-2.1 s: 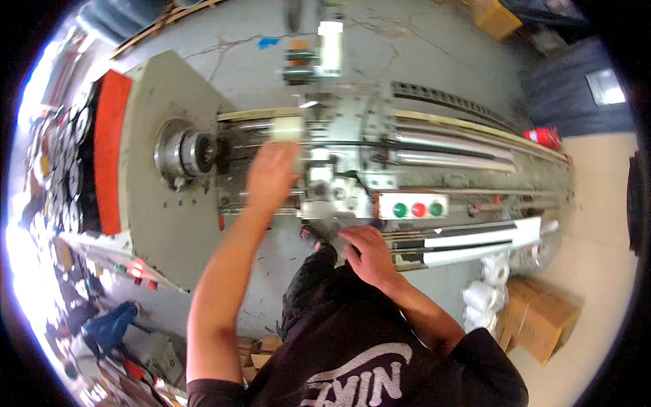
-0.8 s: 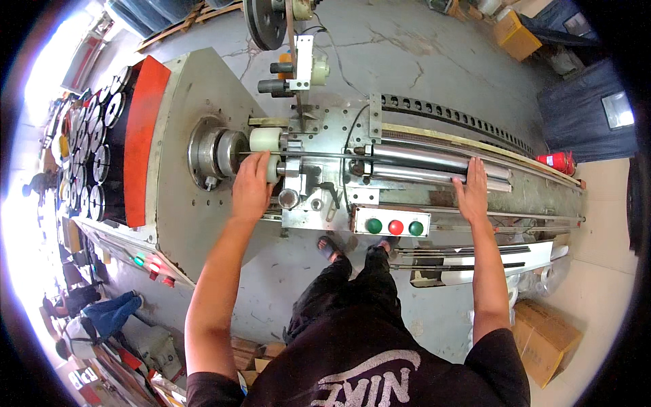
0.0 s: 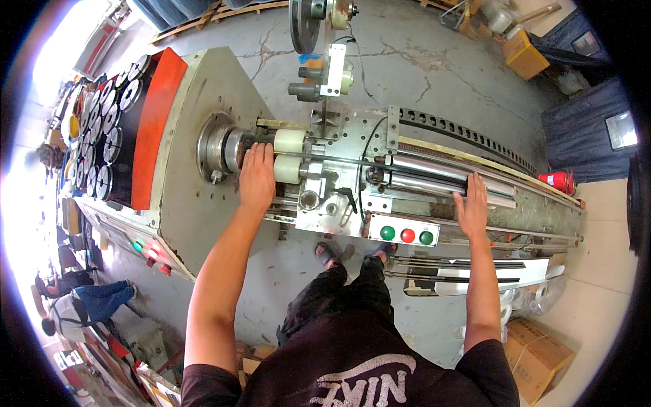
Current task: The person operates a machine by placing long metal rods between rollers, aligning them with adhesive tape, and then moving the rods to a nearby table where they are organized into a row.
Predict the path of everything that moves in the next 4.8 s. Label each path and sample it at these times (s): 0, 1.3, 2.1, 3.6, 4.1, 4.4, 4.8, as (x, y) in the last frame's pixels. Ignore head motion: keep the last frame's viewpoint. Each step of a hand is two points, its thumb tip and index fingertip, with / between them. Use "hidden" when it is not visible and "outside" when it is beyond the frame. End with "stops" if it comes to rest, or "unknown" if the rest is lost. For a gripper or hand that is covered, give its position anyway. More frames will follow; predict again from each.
long tapered metal rod with dark wrap: (364, 163) (351, 161) (336, 161) (333, 161) (333, 158) (330, 156) (293, 156)
left hand: (266, 168)/(268, 145) (263, 166)/(268, 145) (269, 169)/(273, 145) (274, 171)/(282, 154) (232, 165)/(237, 144) (226, 165)/(229, 146) (279, 166)/(283, 153)
right hand: (456, 193)/(471, 175) (441, 193)/(452, 173) (425, 191)/(435, 173) (355, 182)/(370, 163) (322, 172)/(341, 155) (312, 169)/(333, 152) (320, 173)/(340, 155)

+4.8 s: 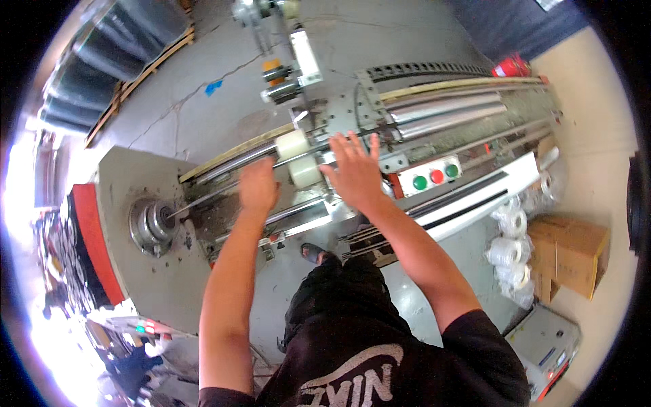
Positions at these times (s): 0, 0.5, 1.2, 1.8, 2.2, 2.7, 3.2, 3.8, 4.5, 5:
long tapered metal rod with dark wrap: (285, 163) (271, 168) (263, 173) (280, 164) (280, 165) (283, 170) stops
clear wrapping tape strip: hidden hidden hidden hidden hidden (325, 125) (307, 124) (308, 111) hidden hidden
left hand: (272, 181)/(269, 166) (267, 179)/(268, 171) (208, 208)/(201, 200) (266, 180)/(261, 172) (292, 176)/(286, 164) (269, 186)/(266, 173) (277, 183)/(275, 172) (304, 174)/(302, 165) (307, 176)/(301, 153) (305, 177)/(298, 154)
right hand: (324, 166)/(334, 138) (335, 164)/(342, 135) (338, 162)/(346, 136) (333, 165)/(338, 136) (334, 168)/(338, 139) (327, 131)/(332, 124) (302, 130)/(313, 133) (306, 110)/(313, 123) (379, 207)/(377, 214) (389, 189)/(370, 176)

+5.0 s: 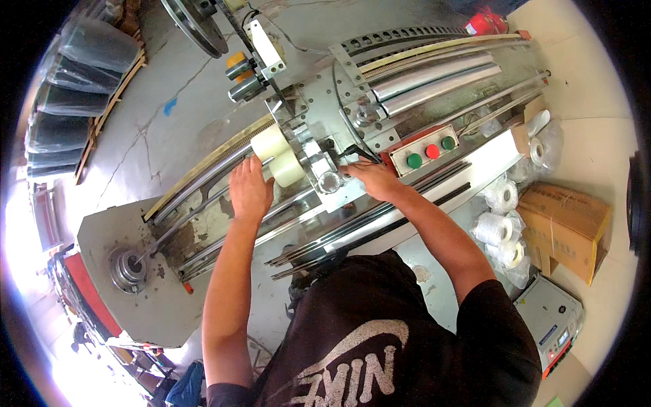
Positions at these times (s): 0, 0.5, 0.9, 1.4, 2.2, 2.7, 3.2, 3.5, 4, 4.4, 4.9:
long tapered metal rod with dark wrap: (242, 180) (234, 185) (231, 187) (231, 187) (231, 187) (231, 187) (231, 187) (231, 187) (244, 173) (248, 179) (216, 200)
small piece of adhesive tape: hidden hidden (359, 194) (275, 169) (261, 152) (266, 159) (273, 162) (284, 171) hidden hidden hidden
left hand: (269, 181)/(256, 159) (270, 162)/(246, 137) (269, 156)/(251, 137) (261, 155)/(255, 148) (262, 156)/(263, 162) (257, 155)/(248, 156) (262, 157)/(251, 159) (265, 160)/(264, 153) (263, 156)/(261, 156) (270, 165)/(266, 166) (291, 159)/(285, 157)
right hand: (365, 178)/(342, 167) (356, 177)/(345, 174) (356, 198)/(362, 185) (275, 175)/(287, 166) (265, 149)/(268, 146) (277, 149)/(273, 154) (283, 149)/(275, 152) (280, 164)/(274, 161) (310, 320)/(305, 318) (353, 181)/(351, 175) (273, 225)/(268, 214)

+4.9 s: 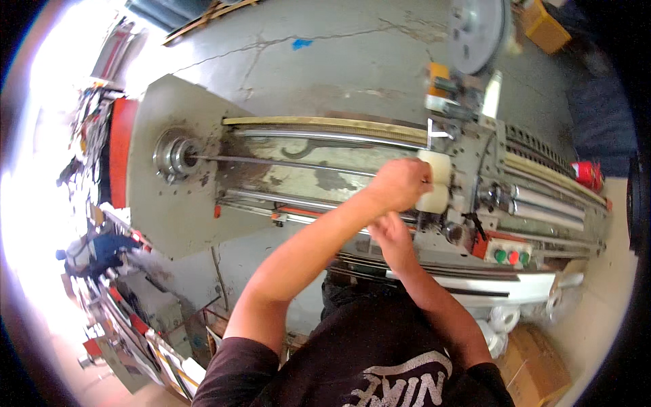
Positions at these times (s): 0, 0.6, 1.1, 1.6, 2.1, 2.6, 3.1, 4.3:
long tapered metal rod with dark wrap: (341, 171) (331, 158) (389, 276) (390, 366) (389, 380) (392, 378) (406, 368) (422, 276)
left hand: (429, 190)/(423, 183) (225, 150)/(235, 147) (183, 254)/(183, 222) (192, 343)/(170, 316) (205, 354)/(172, 326) (201, 348)/(173, 321) (198, 328)/(179, 277) (317, 247)/(320, 249)
right hand: (371, 228)/(368, 214) (427, 160)/(414, 158) (580, 252)/(579, 226) (577, 281)/(580, 251) (576, 288)/(581, 257) (572, 290)/(574, 259) (566, 297)/(571, 266) (487, 273)/(483, 275)

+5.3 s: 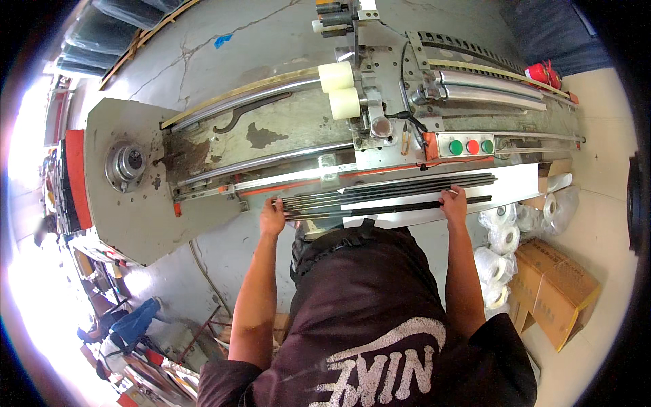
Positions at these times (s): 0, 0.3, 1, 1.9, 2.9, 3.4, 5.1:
long tapered metal rod with dark wrap: (384, 191) (386, 191) (381, 187) (367, 208) (370, 211) (376, 206) (389, 196)
left hand: (279, 199)/(275, 199) (274, 199)/(274, 201) (229, 211)/(235, 210) (153, 261)/(151, 253) (175, 253)/(162, 244) (172, 244)/(168, 234) (276, 194)/(286, 196)
right hand: (442, 191)/(449, 187) (437, 188)/(440, 186) (469, 172)/(465, 171) (512, 178)/(510, 143) (517, 181)/(508, 147) (514, 181)/(504, 163) (410, 202)/(410, 199)

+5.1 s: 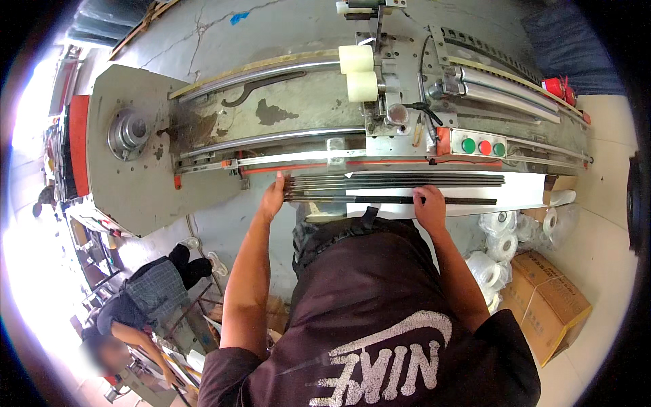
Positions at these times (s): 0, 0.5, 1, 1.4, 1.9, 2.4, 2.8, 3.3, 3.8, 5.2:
long metal rod with black wrap: (390, 199) (391, 201) (393, 201) (391, 202) (392, 209) (437, 144) (442, 111) (432, 107) (434, 103) (438, 116)
clear wrapping tape strip: hidden hidden hidden hidden hidden hidden hidden hidden (373, 47) (358, 66)
left hand: (280, 173)/(289, 176) (289, 190)/(294, 194) (298, 190)/(300, 197) (286, 192)/(290, 201) (272, 200)/(275, 203) (286, 103)/(291, 114) (304, 88)/(307, 96) (308, 82)/(309, 86) (370, 52)/(365, 58) (356, 84)/(347, 91)
right hand: (414, 195)/(414, 193) (385, 205)/(386, 196) (384, 206)/(387, 193) (364, 209)/(364, 200) (345, 213)/(342, 205) (409, 122)/(402, 107) (409, 90)/(405, 78) (400, 85)/(399, 76) (400, 89)/(398, 78) (401, 102)/(400, 91)

